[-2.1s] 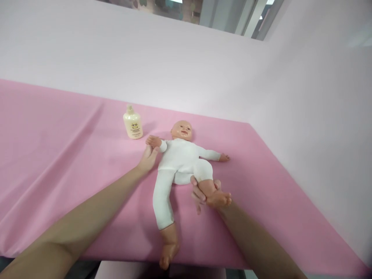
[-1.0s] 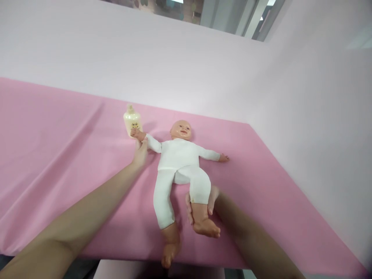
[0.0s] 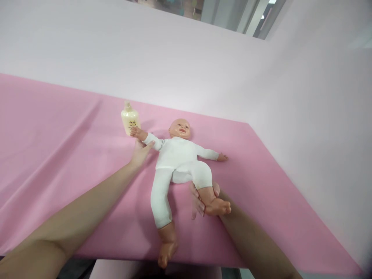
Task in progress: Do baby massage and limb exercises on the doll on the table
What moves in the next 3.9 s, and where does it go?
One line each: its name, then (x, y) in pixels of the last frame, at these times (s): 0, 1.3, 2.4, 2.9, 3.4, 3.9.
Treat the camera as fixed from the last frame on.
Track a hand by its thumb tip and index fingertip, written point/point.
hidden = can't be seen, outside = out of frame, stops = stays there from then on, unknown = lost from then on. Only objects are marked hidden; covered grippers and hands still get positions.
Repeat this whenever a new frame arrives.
left hand: (155, 140)/(149, 133) (136, 133)/(142, 135) (167, 161)/(172, 151) (137, 133)/(142, 131) (131, 135)/(140, 134) (150, 138)/(149, 132)

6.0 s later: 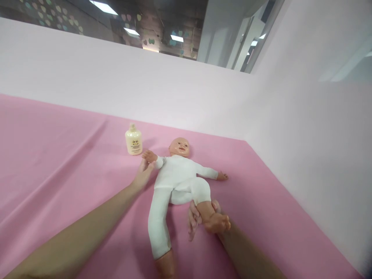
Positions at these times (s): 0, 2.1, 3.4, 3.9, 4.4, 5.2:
left hand: (155, 159)/(153, 154) (165, 173)/(166, 162) (134, 153)/(138, 151) (140, 153)/(140, 149) (164, 174)/(168, 164) (139, 153)/(140, 150)

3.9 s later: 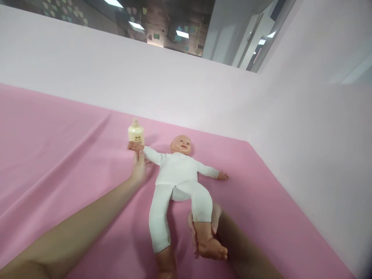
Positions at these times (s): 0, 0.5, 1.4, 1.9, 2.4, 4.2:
left hand: (143, 149)/(142, 145) (166, 171)/(170, 162) (141, 149)/(143, 146) (142, 149)/(143, 147) (165, 166)/(165, 156) (158, 159)/(157, 151)

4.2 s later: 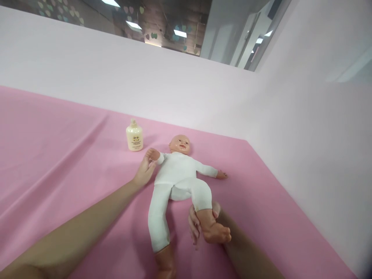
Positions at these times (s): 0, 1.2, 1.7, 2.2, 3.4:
left hand: (156, 159)/(156, 150) (140, 150)/(142, 148) (144, 150)/(144, 147) (166, 173)/(168, 164) (142, 150)/(144, 148)
right hand: (216, 218)/(197, 227) (208, 244)/(189, 249) (208, 241)/(193, 247) (203, 182)/(193, 196) unknown

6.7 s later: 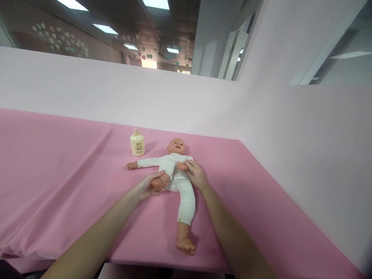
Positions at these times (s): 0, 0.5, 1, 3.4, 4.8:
left hand: (166, 171)/(168, 179) (163, 199)/(167, 204) unknown
right hand: (186, 169)/(184, 162) (206, 160)/(214, 154) (201, 160)/(209, 152) (189, 166)/(190, 157) (210, 160)/(212, 156)

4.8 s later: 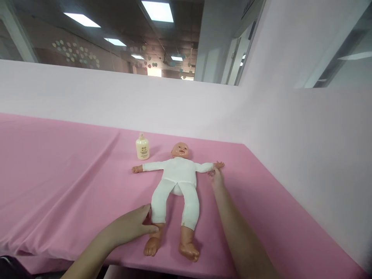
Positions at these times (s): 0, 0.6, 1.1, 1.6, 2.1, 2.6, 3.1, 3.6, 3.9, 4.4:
left hand: (155, 226)/(158, 215) (216, 166)/(213, 161) (210, 166)/(212, 170) (212, 173)/(213, 167) (210, 172)/(214, 169) (210, 167)/(214, 168) (210, 173)/(213, 166) (210, 174)/(212, 167) (209, 171)/(214, 169) (198, 154)/(201, 157)

